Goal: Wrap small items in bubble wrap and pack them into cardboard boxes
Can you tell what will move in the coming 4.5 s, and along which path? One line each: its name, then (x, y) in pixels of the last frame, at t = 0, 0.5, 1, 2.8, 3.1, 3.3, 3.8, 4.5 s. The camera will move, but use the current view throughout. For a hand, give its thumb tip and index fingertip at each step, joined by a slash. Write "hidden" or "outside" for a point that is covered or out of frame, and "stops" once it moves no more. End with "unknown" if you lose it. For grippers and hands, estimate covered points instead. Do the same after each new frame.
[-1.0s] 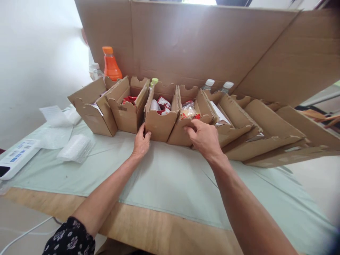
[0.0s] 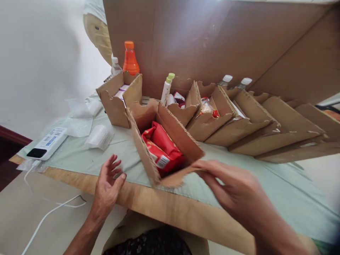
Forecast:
cardboard box with red snack bags: (162, 147) (198, 180) (220, 146) stops
bubble wrap sheet: (99, 137) (99, 137) (99, 137) (247, 232) (244, 228) (218, 206) (208, 196) (208, 191)
left hand: (125, 172)/(116, 156) (162, 191)/(158, 188) (163, 169)/(166, 156) (219, 227)/(210, 223) (176, 202)/(168, 202) (172, 192)/(170, 182) (168, 167)/(169, 155) (178, 160)/(173, 144)
right hand: (199, 166)/(190, 164) (224, 212)/(221, 207) (215, 193)/(212, 193) (288, 241)/(266, 245) (319, 234)/(276, 211) (281, 213)/(273, 206) (216, 200)/(207, 191) (251, 192)/(252, 179)

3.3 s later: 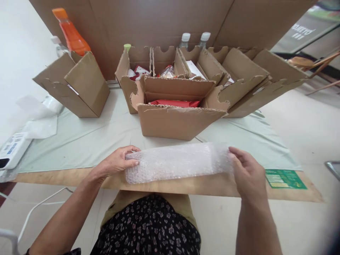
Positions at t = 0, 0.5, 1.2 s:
bubble wrap sheet: (180, 162) (174, 157) (175, 154)
left hand: (139, 162)/(140, 155) (137, 141)/(138, 131) (143, 133)/(138, 120)
right hand: (231, 154)/(228, 151) (181, 159)/(176, 154) (210, 144)/(212, 134)

